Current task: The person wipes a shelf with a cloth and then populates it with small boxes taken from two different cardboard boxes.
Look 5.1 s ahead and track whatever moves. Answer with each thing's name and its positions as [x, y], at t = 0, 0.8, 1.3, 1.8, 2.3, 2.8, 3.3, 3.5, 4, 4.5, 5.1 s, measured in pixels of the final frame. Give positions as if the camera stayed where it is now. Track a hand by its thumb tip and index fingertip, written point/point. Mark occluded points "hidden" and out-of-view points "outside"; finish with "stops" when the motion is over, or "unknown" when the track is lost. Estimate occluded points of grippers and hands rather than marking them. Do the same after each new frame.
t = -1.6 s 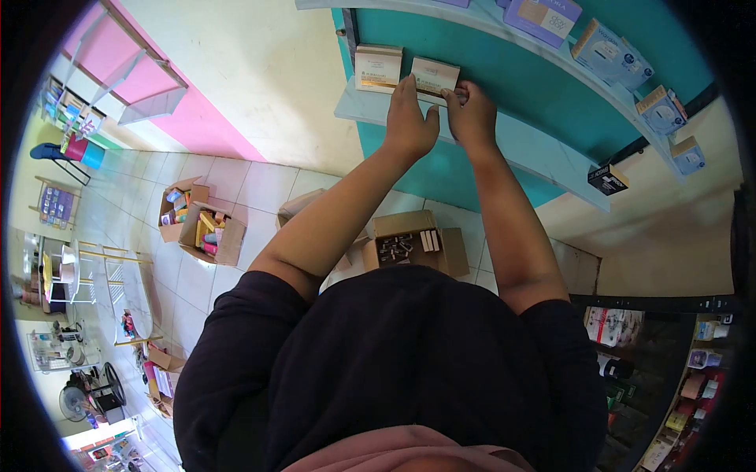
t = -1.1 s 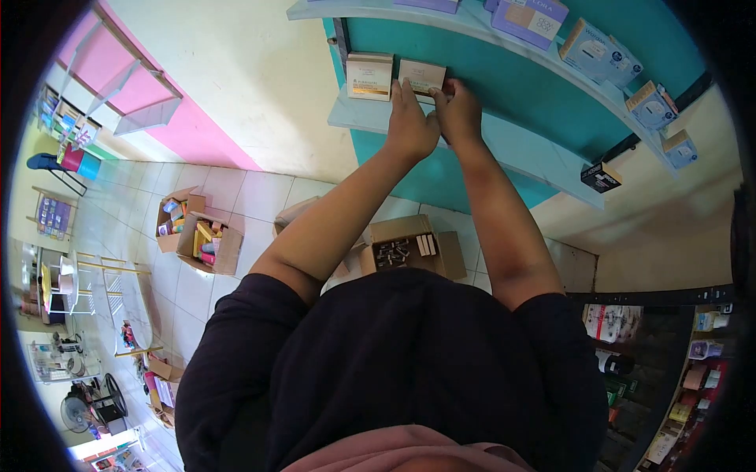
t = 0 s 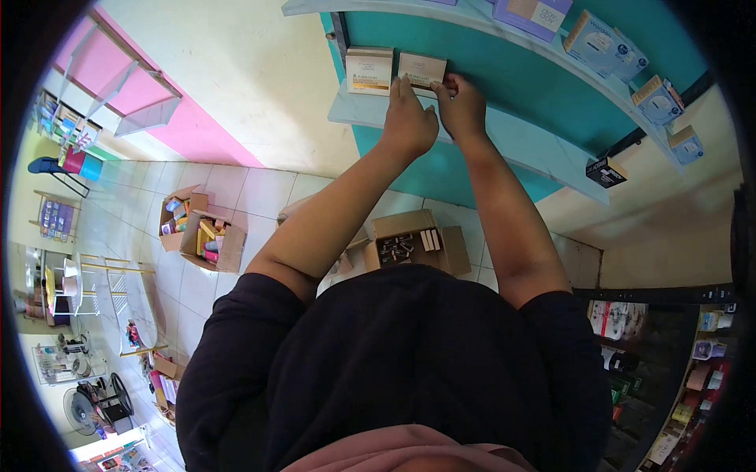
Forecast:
beige cosmetic box with gold stripe: [424, 241] [424, 241] [424, 241] [424, 241] [424, 241] [424, 241] [424, 241] [424, 242] [431, 244] [439, 186] [425, 96]
left hand: [429, 108]/[403, 78] [423, 108]/[401, 80] [424, 109]/[398, 80] [426, 115]/[400, 84] [441, 214]/[444, 201] [425, 248]/[427, 234] [423, 246]/[425, 227] [421, 245]/[424, 233] [425, 237]/[426, 229] [415, 189]/[417, 172] [406, 101]/[399, 86]
right hand: [434, 83]/[440, 78] [436, 86]/[445, 86] [434, 86]/[444, 87] [435, 87]/[446, 85] [467, 206]/[464, 207] [430, 265]/[430, 262] [422, 252]/[424, 249] [420, 251]/[422, 249] [434, 248]/[438, 250] [451, 191]/[456, 181] [441, 105]/[446, 95]

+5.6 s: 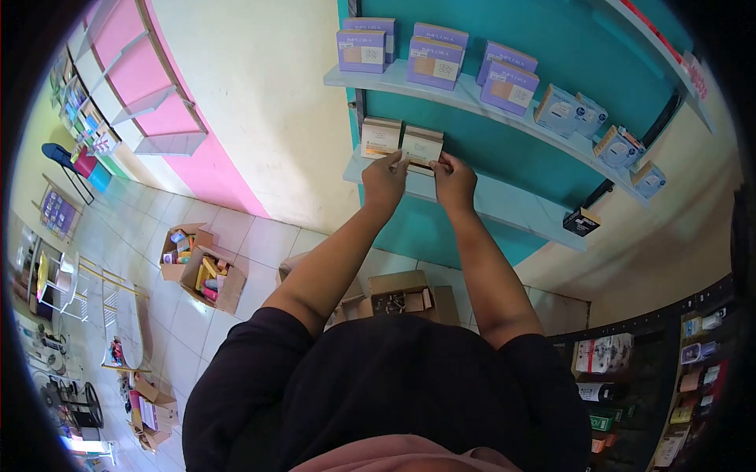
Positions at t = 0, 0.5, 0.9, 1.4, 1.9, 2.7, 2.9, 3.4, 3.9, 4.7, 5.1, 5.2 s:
beige cosmetic box with gold stripe: [421, 297] [421, 297] [421, 297] [421, 297] [421, 297] [421, 297] [421, 297] [421, 297] [416, 304] [429, 313] [435, 295] [444, 296]
beige cosmetic box with gold stripe: [426, 299] [426, 299] [426, 299] [426, 299] [426, 299] [426, 299] [426, 299] [427, 296] [426, 299] [440, 318] [445, 303] [450, 302]
left hand: [405, 163]/[398, 155] [412, 168]/[403, 154] [417, 179]/[401, 156] [412, 183]/[401, 159] [408, 180]/[403, 159] [417, 303]/[418, 300] [423, 316]/[421, 310] [408, 331]/[413, 316] [416, 332]/[420, 318] [423, 323]/[422, 306] [432, 291]/[434, 301] [440, 298]/[438, 299]
right hand: [432, 163]/[437, 155] [434, 161]/[440, 157] [432, 160]/[439, 159] [433, 161]/[439, 160] [437, 160]/[445, 159] [444, 312]/[442, 314] [432, 322]/[437, 316] [426, 311]/[428, 301] [424, 311]/[426, 304] [441, 317]/[446, 316] [448, 302]/[451, 294] [450, 303]/[447, 296]

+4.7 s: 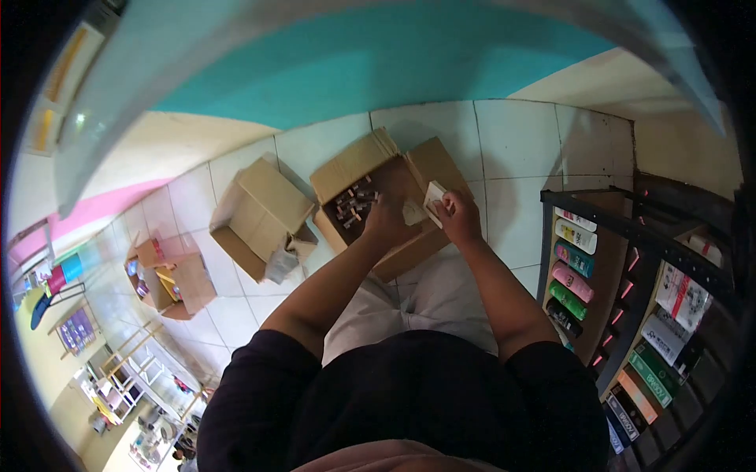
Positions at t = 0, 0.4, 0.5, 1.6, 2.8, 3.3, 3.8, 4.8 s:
beige cosmetic box with gold stripe: [412, 212] [400, 244] [415, 296] hidden hidden hidden hidden hidden
left hand: [411, 222]/[399, 195] [390, 219]/[404, 228] [403, 269]/[403, 253] unknown
right hand: [435, 204]/[443, 201] [435, 208]/[436, 182] [438, 227]/[428, 201] unknown

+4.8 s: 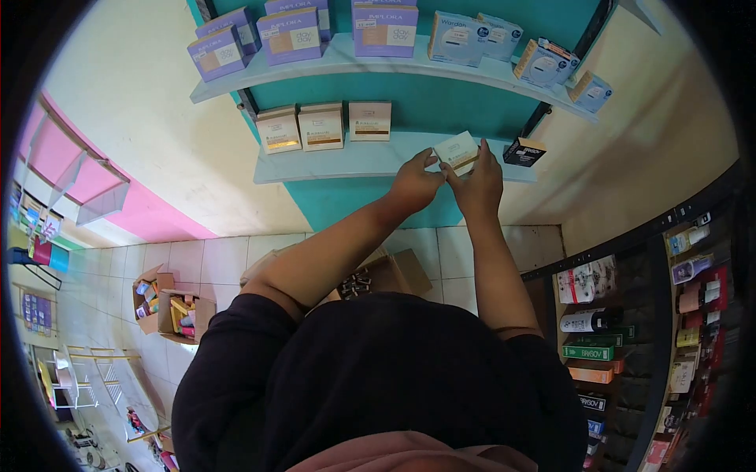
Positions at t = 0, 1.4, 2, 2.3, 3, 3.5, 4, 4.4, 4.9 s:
beige cosmetic box with gold stripe: [457, 153] [370, 129] stops
small pink and black box: hidden hidden hidden hidden [370, 296] [370, 296] [368, 293] [374, 294] [390, 274]
left hand: [444, 171]/[430, 148] [382, 161]/[350, 125] [383, 158]/[351, 122] [375, 161]/[362, 130] [344, 271]/[343, 271] [352, 299]/[348, 295] [349, 303]/[347, 299] [349, 301]/[347, 298] [362, 277]/[357, 266]
right hand: [446, 165]/[485, 141] [386, 142]/[393, 123] [384, 143]/[391, 123] [393, 144]/[402, 125] [405, 272]/[408, 273] [377, 308]/[381, 304] [371, 304]/[367, 299] [375, 307]/[369, 300] [393, 283]/[395, 272]

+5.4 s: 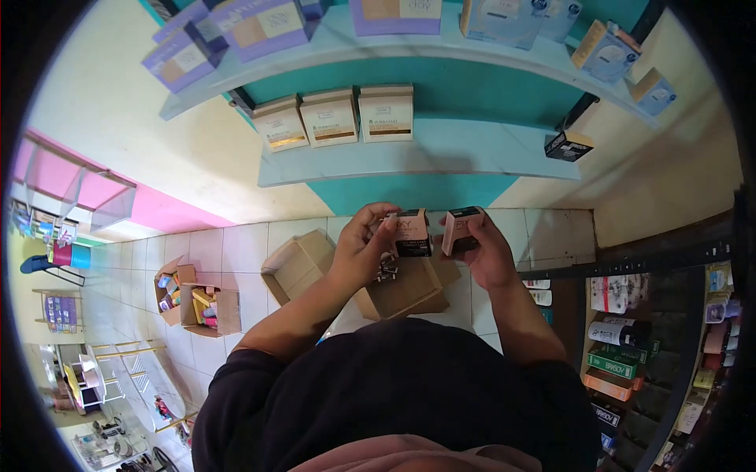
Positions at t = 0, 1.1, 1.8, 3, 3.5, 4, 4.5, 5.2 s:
small pink and black box: [410, 232] [450, 145] [441, 139] [442, 140] stops
small pink and black box: [462, 230] [501, 182] [480, 156] [479, 157] [482, 164] [484, 159] [487, 117] [445, 114]
left hand: [391, 223]/[395, 210] [439, 149]/[435, 130] [429, 141]/[429, 121] [427, 139]/[434, 126] [430, 148]/[435, 135] [431, 147]/[435, 129] [466, 102]/[459, 81] [432, 118]/[429, 103]
right hand: [473, 220]/[456, 209] [470, 176]/[477, 147] [452, 159]/[459, 140] [452, 159]/[459, 141] [456, 167]/[460, 151] [457, 160]/[465, 143] [490, 106]/[491, 95] [453, 127]/[448, 108]

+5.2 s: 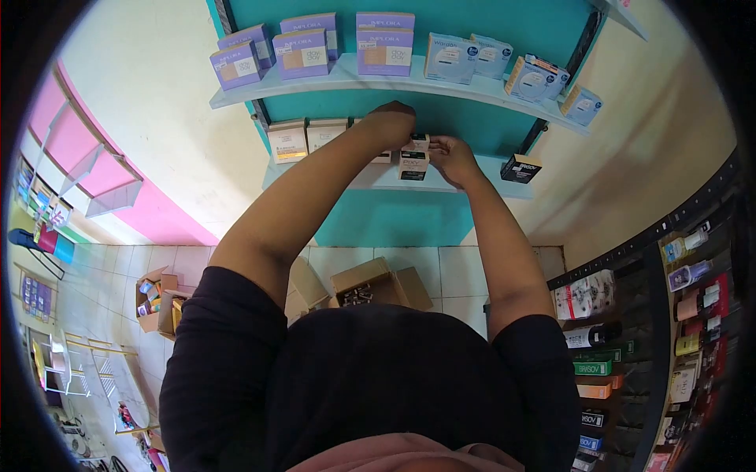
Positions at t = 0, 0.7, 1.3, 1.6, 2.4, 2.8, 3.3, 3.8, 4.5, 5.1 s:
bunch of slim black and pink boxes: hidden hidden hidden hidden hidden hidden [360, 295] [359, 298] [362, 297] [434, 255]
left hand: [406, 145]/[405, 133] [399, 142]/[400, 136] [399, 140]/[401, 135] [400, 140]/[402, 135] [358, 147]/[360, 141] [348, 262]/[350, 265] [360, 308]/[356, 298] [359, 308]/[360, 301] [357, 304]/[359, 297] [419, 263]/[421, 248]
right hand: [424, 155]/[421, 141] [422, 157]/[418, 145] [421, 157]/[418, 147] [421, 158]/[420, 147] [455, 187]/[463, 186] [414, 275]/[413, 279] [365, 309]/[368, 297] [368, 304]/[367, 298] [368, 303]/[366, 299] [431, 264]/[430, 253]

